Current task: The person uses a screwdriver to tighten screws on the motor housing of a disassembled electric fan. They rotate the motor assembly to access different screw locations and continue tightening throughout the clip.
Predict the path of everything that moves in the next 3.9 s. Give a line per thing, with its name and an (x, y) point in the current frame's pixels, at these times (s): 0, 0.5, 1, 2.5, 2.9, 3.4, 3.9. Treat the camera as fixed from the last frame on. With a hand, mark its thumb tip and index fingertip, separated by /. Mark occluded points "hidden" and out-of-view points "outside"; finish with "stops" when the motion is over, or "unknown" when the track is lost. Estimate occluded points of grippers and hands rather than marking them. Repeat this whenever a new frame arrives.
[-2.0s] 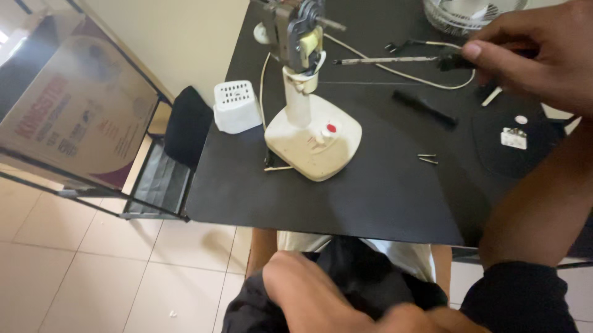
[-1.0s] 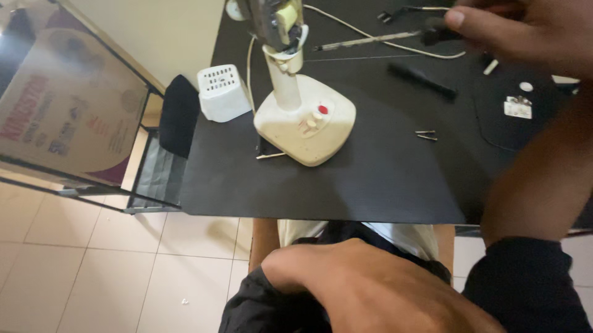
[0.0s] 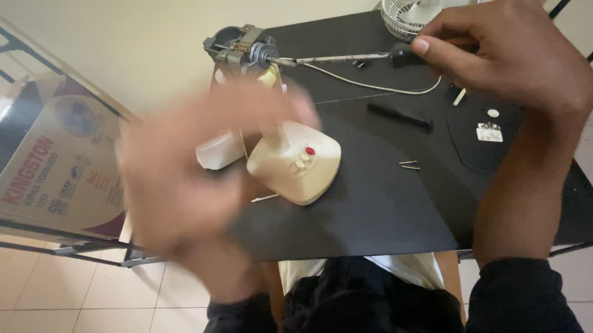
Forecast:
black and red screwdriver: (397, 56) (396, 55) (401, 53) (394, 79) (393, 87) (386, 91) (398, 79)
left hand: (296, 158)/(274, 119) (289, 48)/(284, 22) (291, 48)/(284, 31) (293, 48)/(286, 44) stops
right hand: (420, 45)/(434, 51) (421, 44)/(433, 45) (430, 41)/(439, 45) (396, 97)/(400, 76) (403, 96)/(412, 108) (397, 96)/(422, 111) (408, 87)/(421, 86)

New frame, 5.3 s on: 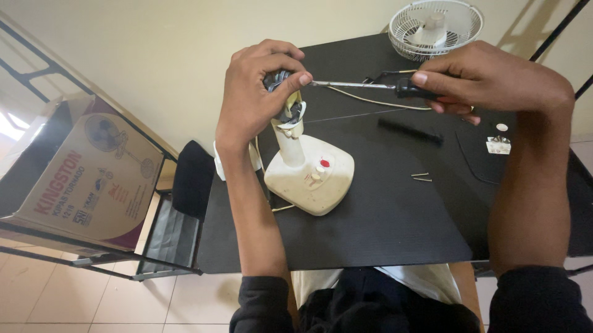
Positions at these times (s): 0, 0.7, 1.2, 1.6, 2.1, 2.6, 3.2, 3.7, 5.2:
black and red screwdriver: (402, 88) (401, 89) (397, 89) (398, 82) (398, 77) stops
left hand: (313, 79)/(303, 75) (310, 79)/(302, 74) (313, 77)/(300, 76) (312, 78)/(298, 76) (312, 75)/(296, 76) (311, 76)/(296, 77) (311, 76)/(296, 77) (309, 73)/(296, 54) (309, 68)/(298, 34)
right hand: (412, 78)/(439, 106) (414, 80)/(437, 106) (413, 101)/(427, 87) (403, 103)/(411, 65) (400, 95)/(415, 58) (404, 87)/(422, 61) (408, 84)/(421, 33) (413, 66)/(430, 54) (413, 81)/(419, 26)

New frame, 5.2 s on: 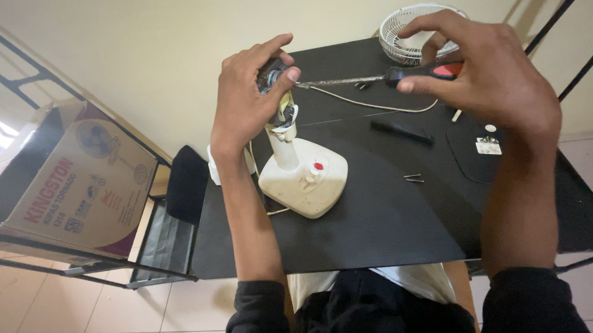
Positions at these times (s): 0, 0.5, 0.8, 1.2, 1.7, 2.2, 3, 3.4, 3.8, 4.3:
left hand: (302, 73)/(291, 39) (303, 73)/(292, 41) (304, 73)/(294, 41) (303, 74)/(294, 44) (302, 73)/(294, 47) (301, 74)/(295, 48) stops
right hand: (403, 84)/(408, 31) (401, 94)/(404, 38) (405, 82)/(415, 81) (398, 97)/(404, 56) (399, 98)/(423, 74) (400, 78)/(423, 72) (402, 98)/(412, 61) (399, 85)/(419, 64) (415, 63)/(414, 63) (405, 90)/(411, 36)

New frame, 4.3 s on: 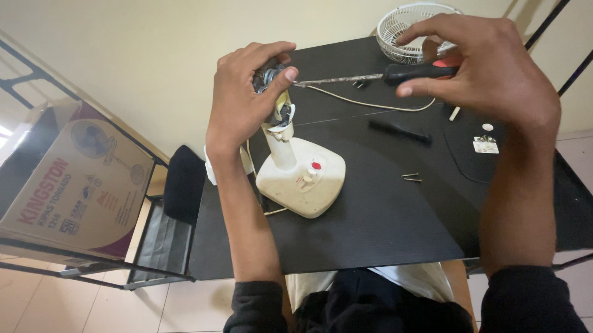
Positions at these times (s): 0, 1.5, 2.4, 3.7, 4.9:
white fan body with exposed motor: (281, 147) (274, 150) (277, 150) (292, 138) (279, 145)
left hand: (300, 73)/(293, 51) (293, 73)/(287, 52) (297, 73)/(290, 51) (309, 81)/(300, 45) (282, 53)/(291, 48)
right hand: (402, 90)/(409, 35) (423, 64)/(412, 49) (419, 82)/(420, 51) (399, 77)/(406, 41) (409, 92)/(405, 44)

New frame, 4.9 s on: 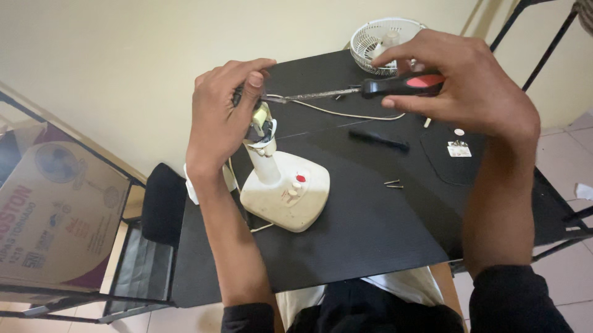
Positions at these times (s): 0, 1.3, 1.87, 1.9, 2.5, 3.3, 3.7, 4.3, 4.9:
left hand: (263, 71)/(272, 66) (264, 71)/(272, 64) (266, 72)/(271, 65) (266, 72)/(271, 65) (275, 78)/(272, 66) (279, 85)/(272, 73) stops
right hand: (388, 104)/(381, 60) (391, 99)/(382, 55) (387, 105)/(383, 57) (387, 107)/(381, 55) (386, 106)/(397, 86) (385, 113)/(395, 89) (381, 80)/(393, 71) (388, 95)/(385, 61) (381, 103)/(376, 52)

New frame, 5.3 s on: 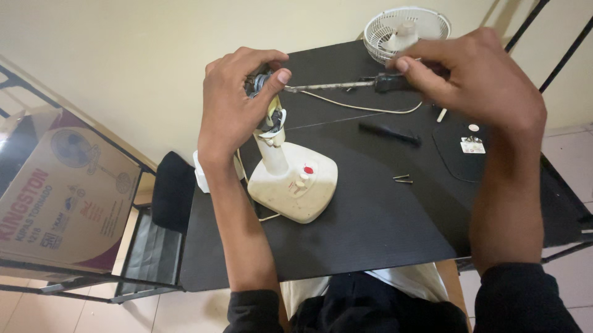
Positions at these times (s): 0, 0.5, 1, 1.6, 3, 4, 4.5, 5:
black and red screwdriver: (381, 83) (380, 83) (396, 75) (328, 127) (326, 153) stops
long metal screw: hidden hidden hidden hidden hidden hidden (294, 92) (341, 113)
left hand: (294, 72)/(284, 59) (292, 72)/(282, 60) (291, 73)/(283, 60) (294, 72)/(285, 60) (271, 58)/(283, 58) (269, 57)/(280, 57) (273, 57)/(283, 57) (272, 61)/(267, 51)
right hand: (402, 63)/(395, 50) (403, 72)/(394, 59) (422, 75)/(417, 59) (331, 133)/(338, 117) (288, 92)/(292, 98) (284, 93)/(290, 98) (309, 97)/(309, 98) (362, 114)/(361, 108)

